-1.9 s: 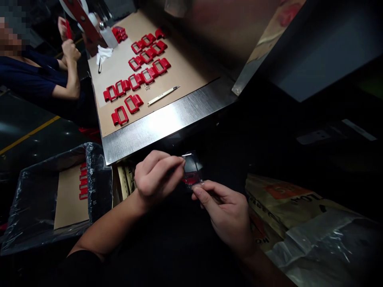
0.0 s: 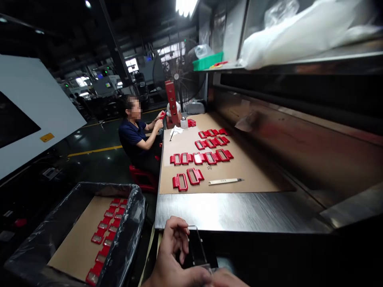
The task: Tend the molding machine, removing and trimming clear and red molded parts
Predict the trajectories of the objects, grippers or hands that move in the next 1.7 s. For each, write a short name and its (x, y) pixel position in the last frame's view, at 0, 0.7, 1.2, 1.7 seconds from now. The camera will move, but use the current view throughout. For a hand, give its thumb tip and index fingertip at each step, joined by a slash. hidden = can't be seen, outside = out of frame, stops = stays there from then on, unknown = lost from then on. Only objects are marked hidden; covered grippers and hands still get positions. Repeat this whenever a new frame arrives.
clear molded plastic lens with film: (196, 250) (191, 246) (204, 187) (211, 158)
left hand: (207, 283)/(185, 227) (165, 237)/(170, 248) unknown

